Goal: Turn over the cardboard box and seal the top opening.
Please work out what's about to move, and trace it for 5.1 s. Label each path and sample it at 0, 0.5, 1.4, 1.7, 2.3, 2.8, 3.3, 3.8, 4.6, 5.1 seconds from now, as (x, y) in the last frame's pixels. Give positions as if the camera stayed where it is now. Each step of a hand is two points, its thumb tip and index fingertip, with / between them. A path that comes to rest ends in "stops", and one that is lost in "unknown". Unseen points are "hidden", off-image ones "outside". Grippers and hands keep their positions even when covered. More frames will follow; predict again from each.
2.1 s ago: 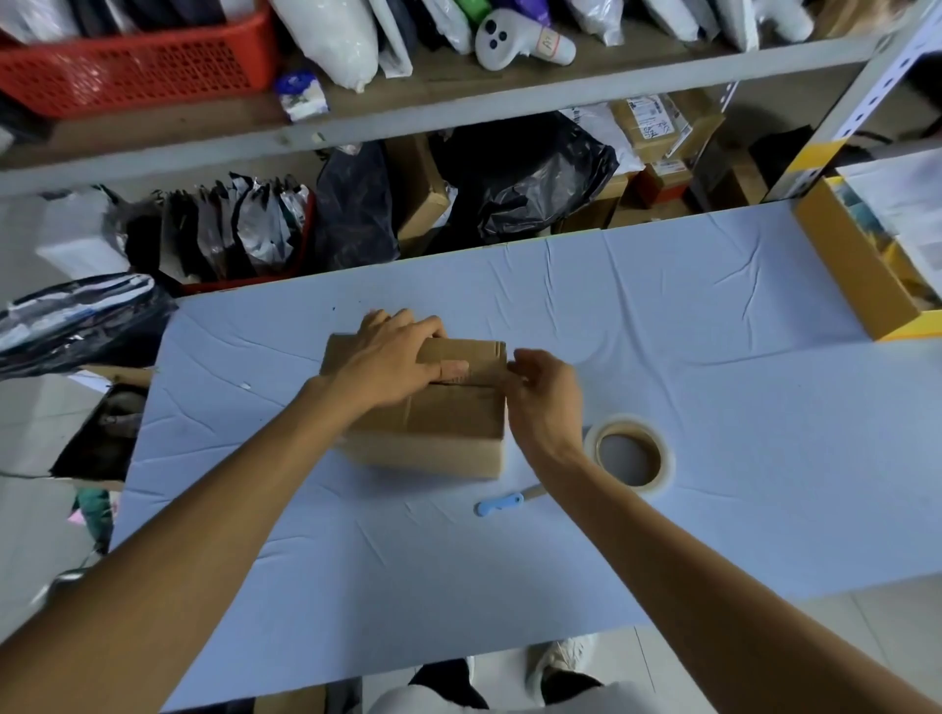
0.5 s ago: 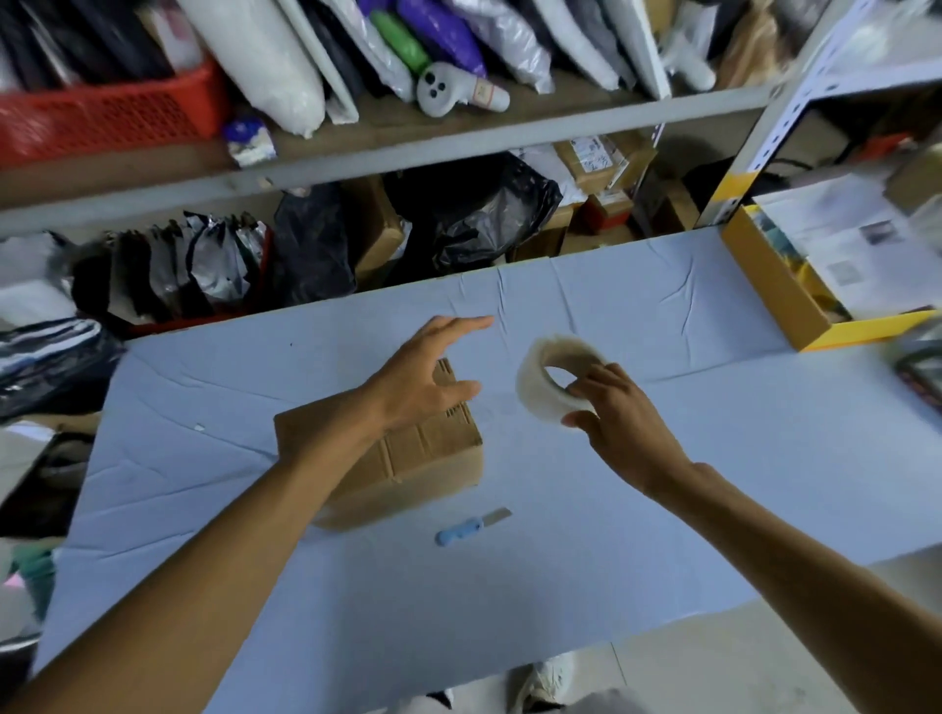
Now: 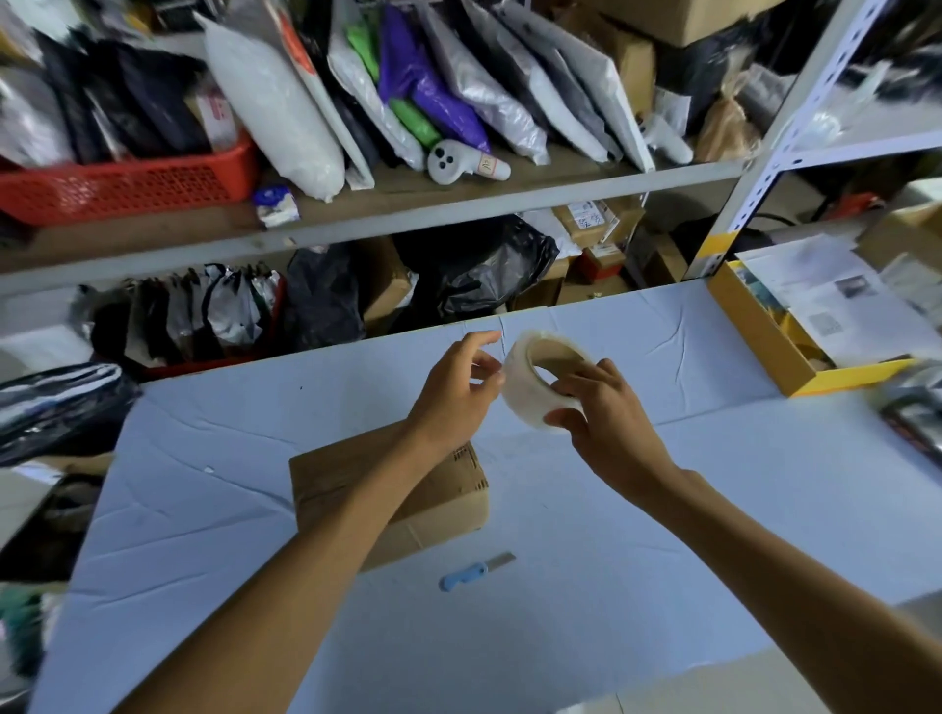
roll of clear packing tape: (549, 380) (534, 398) (551, 437) (565, 456) (565, 481) (559, 528) (535, 583) (525, 574) (527, 569) (530, 563)
left hand: (505, 363)/(505, 331) (498, 378)/(495, 370) (480, 360)/(477, 368) (482, 344)/(479, 350) (476, 374)/(468, 373) (459, 384)/(452, 380) (457, 383)/(450, 375) (451, 386)/(443, 379) (443, 394)/(427, 352) (467, 406)/(461, 405)
right hand: (562, 408)/(550, 388) (564, 422)/(537, 384) (524, 396)/(553, 417) (526, 392)/(574, 436) (531, 454)/(571, 469) (524, 470)/(559, 469) (493, 489)/(547, 513) (484, 483)/(528, 500) (485, 485)/(531, 500) (485, 483)/(530, 492)

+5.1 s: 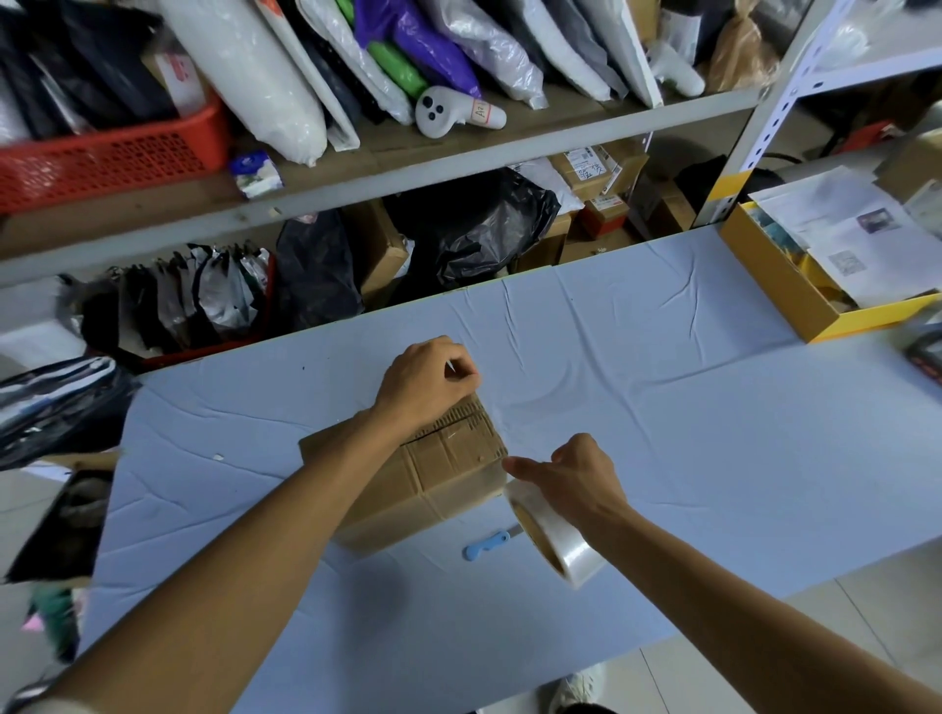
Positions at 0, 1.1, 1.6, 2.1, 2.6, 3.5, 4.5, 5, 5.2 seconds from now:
brown cardboard box: (406, 464) (417, 505) (406, 422) (404, 430) (401, 423) (409, 424) stops
roll of clear packing tape: (558, 530) (560, 516) (553, 505) (540, 509) (533, 494) (547, 480) (561, 492) (582, 499) (585, 529)
left hand: (479, 373)/(472, 373) (477, 506)/(478, 411) (450, 461)/(492, 392) (455, 456)/(492, 386) (487, 380)/(487, 381) (483, 422)/(498, 382) (502, 387)/(503, 396) stops
right hand: (503, 452)/(551, 458) (512, 444)/(560, 445) (512, 430)/(559, 441) (494, 435)/(540, 467) (502, 431)/(534, 443) (514, 428)/(548, 431) (525, 443)/(521, 443) (546, 459)/(541, 452) (545, 475)/(542, 480)

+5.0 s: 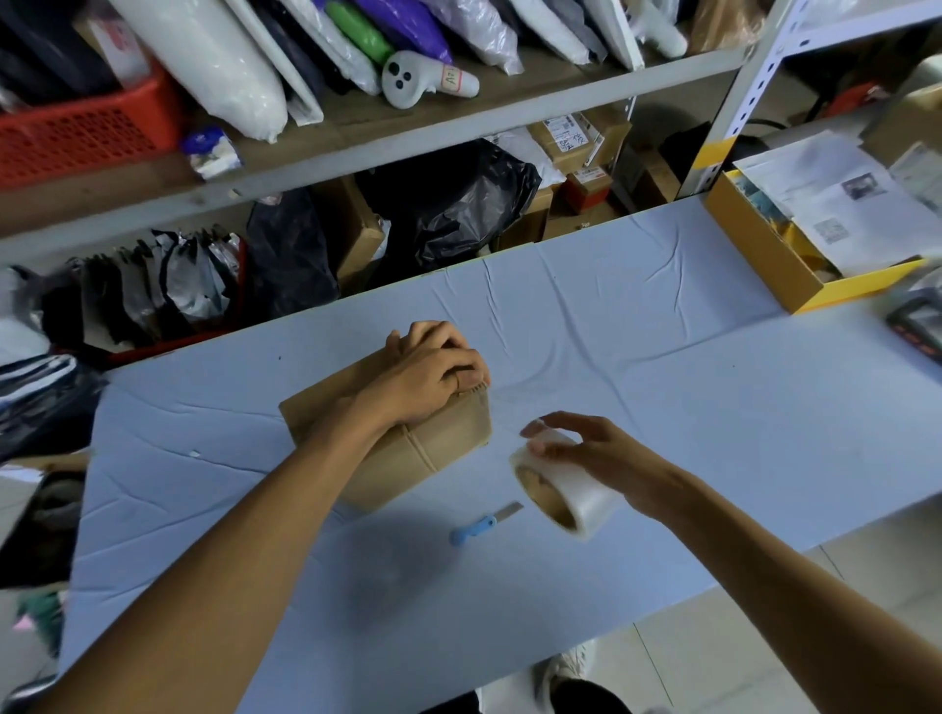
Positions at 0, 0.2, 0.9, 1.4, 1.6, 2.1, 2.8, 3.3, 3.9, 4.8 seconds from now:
brown cardboard box: (389, 421) (391, 421) (394, 421) (394, 419) (392, 424) (392, 424) (392, 424) (391, 415) (395, 410) (394, 401)
roll of clear packing tape: (565, 484) (569, 514) (583, 501) (581, 500) (577, 495) (583, 498) (584, 500) (574, 510) (570, 499) (602, 489)
small blue-handled knife: (484, 523) (484, 523) (484, 523) (484, 523) (484, 523) (487, 524) (455, 404) (488, 404) stops
left hand: (480, 364)/(488, 378) (484, 370)/(485, 381) (488, 365)/(491, 377) (488, 376)/(493, 363) (494, 369)/(493, 355) (500, 521)/(480, 500) (476, 394)/(464, 405) (504, 392)/(482, 405) (500, 399)/(480, 413) (499, 404)/(482, 412)
right hand: (528, 446)/(523, 438) (527, 462)/(525, 467) (542, 456)/(545, 461) (528, 448)/(543, 463) (527, 445)/(541, 457) (528, 449)/(541, 456) (528, 453)/(542, 462) (520, 456)/(531, 467) (521, 434)/(526, 462) (557, 460)/(579, 480)

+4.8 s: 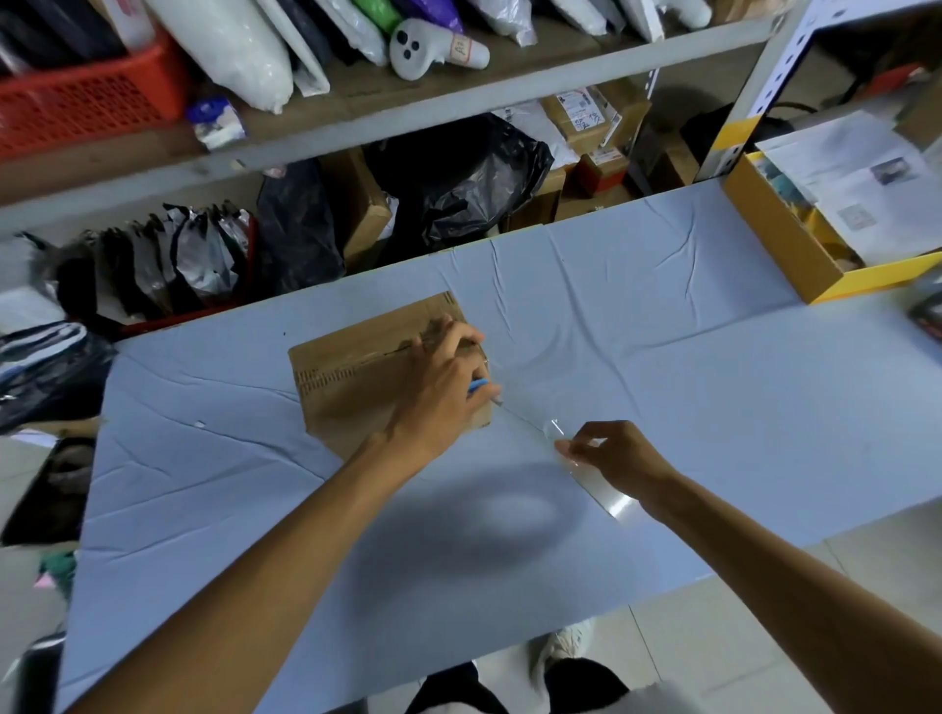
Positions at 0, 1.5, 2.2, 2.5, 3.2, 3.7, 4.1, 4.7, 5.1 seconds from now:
roll of clear packing tape: (596, 471) (590, 474) (594, 469) (563, 433) (567, 469) stops
small blue-handled knife: (481, 387) (476, 390) (478, 389) (482, 411) (464, 502) (455, 503) stops
left hand: (496, 383)/(478, 391) (490, 389)/(473, 398) (491, 389)/(475, 396) (501, 404)/(481, 410) (480, 492)/(464, 481) (482, 353)/(470, 310) (486, 379)/(479, 324) (486, 386)/(478, 327) (497, 404)/(485, 329)
right hand: (553, 442)/(574, 462) (552, 473)/(559, 443) (564, 436)/(591, 416) (542, 434)/(563, 388) (558, 518)/(542, 449) (502, 370)/(513, 355) (497, 382)/(502, 371) (520, 372)/(520, 359) (522, 381)/(510, 361)

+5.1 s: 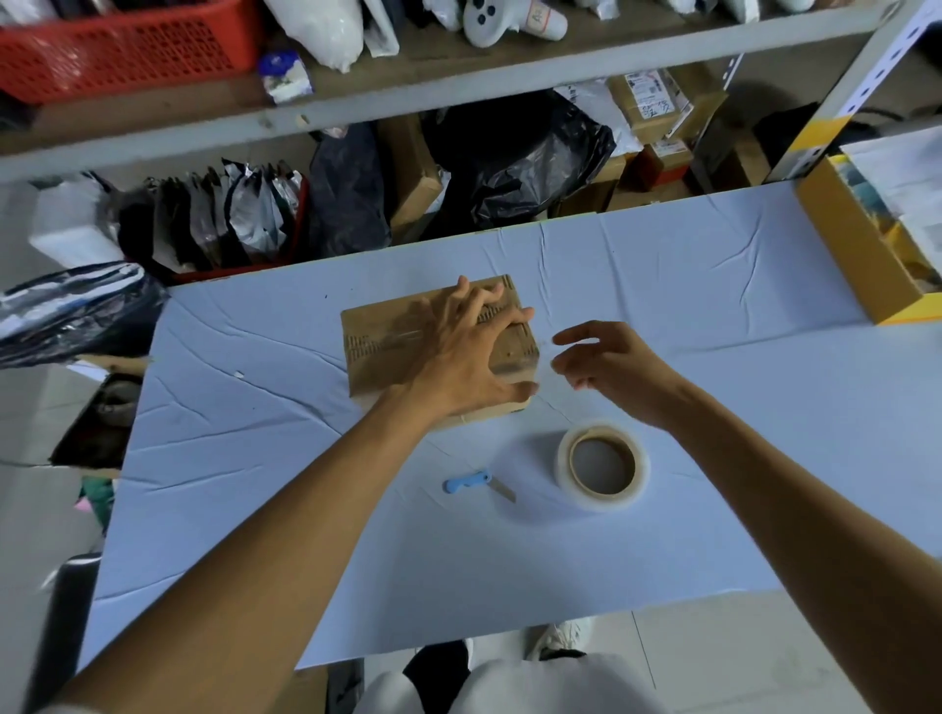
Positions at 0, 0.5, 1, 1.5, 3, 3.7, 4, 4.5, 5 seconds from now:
brown cardboard box: (439, 353) (440, 354) (439, 351) (440, 351) (436, 355) (439, 358) (443, 332) (460, 329) (459, 289)
left hand: (535, 387)/(531, 311) (541, 352)/(532, 314) (540, 371)/(529, 313) (536, 363)/(526, 316) (521, 365)/(527, 314) (370, 323)/(318, 296) (376, 309)/(360, 319) (375, 303)/(368, 304) (390, 329)/(365, 281)
right hand: (563, 368)/(553, 347) (547, 378)/(545, 362) (548, 355)/(564, 337) (557, 385)/(539, 355) (522, 333)/(515, 352) (502, 340)/(551, 268) (500, 324)/(497, 306) (530, 291)/(528, 298) (531, 310)/(549, 244)

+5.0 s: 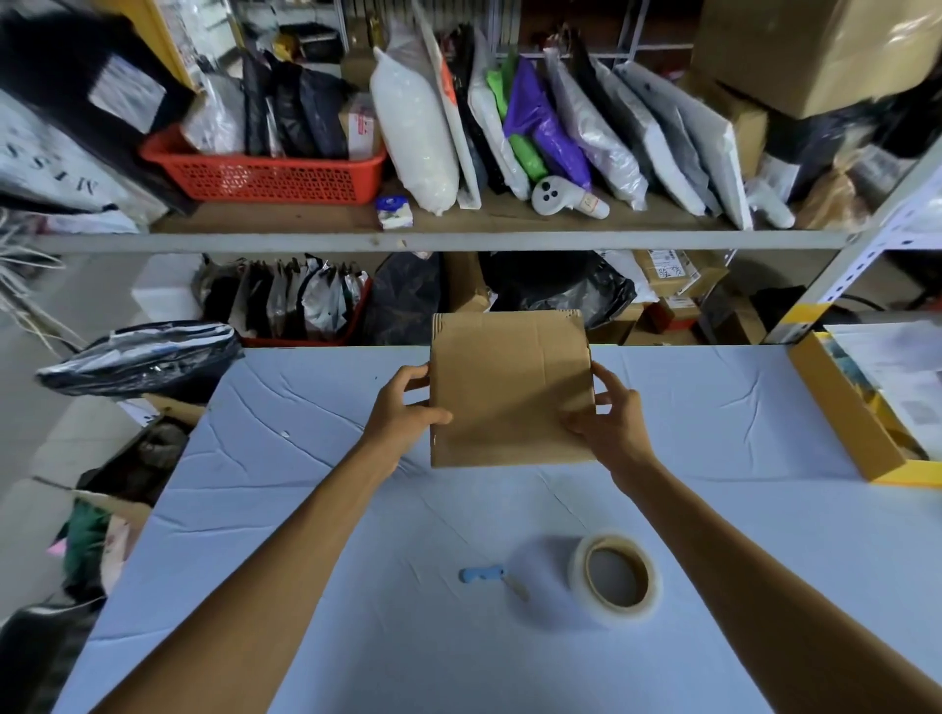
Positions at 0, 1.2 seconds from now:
brown cardboard box: (512, 389) (506, 437)
left hand: (451, 412)/(435, 370) (443, 469)/(418, 421)
right hand: (570, 415)/(589, 365) (559, 478)/(578, 442)

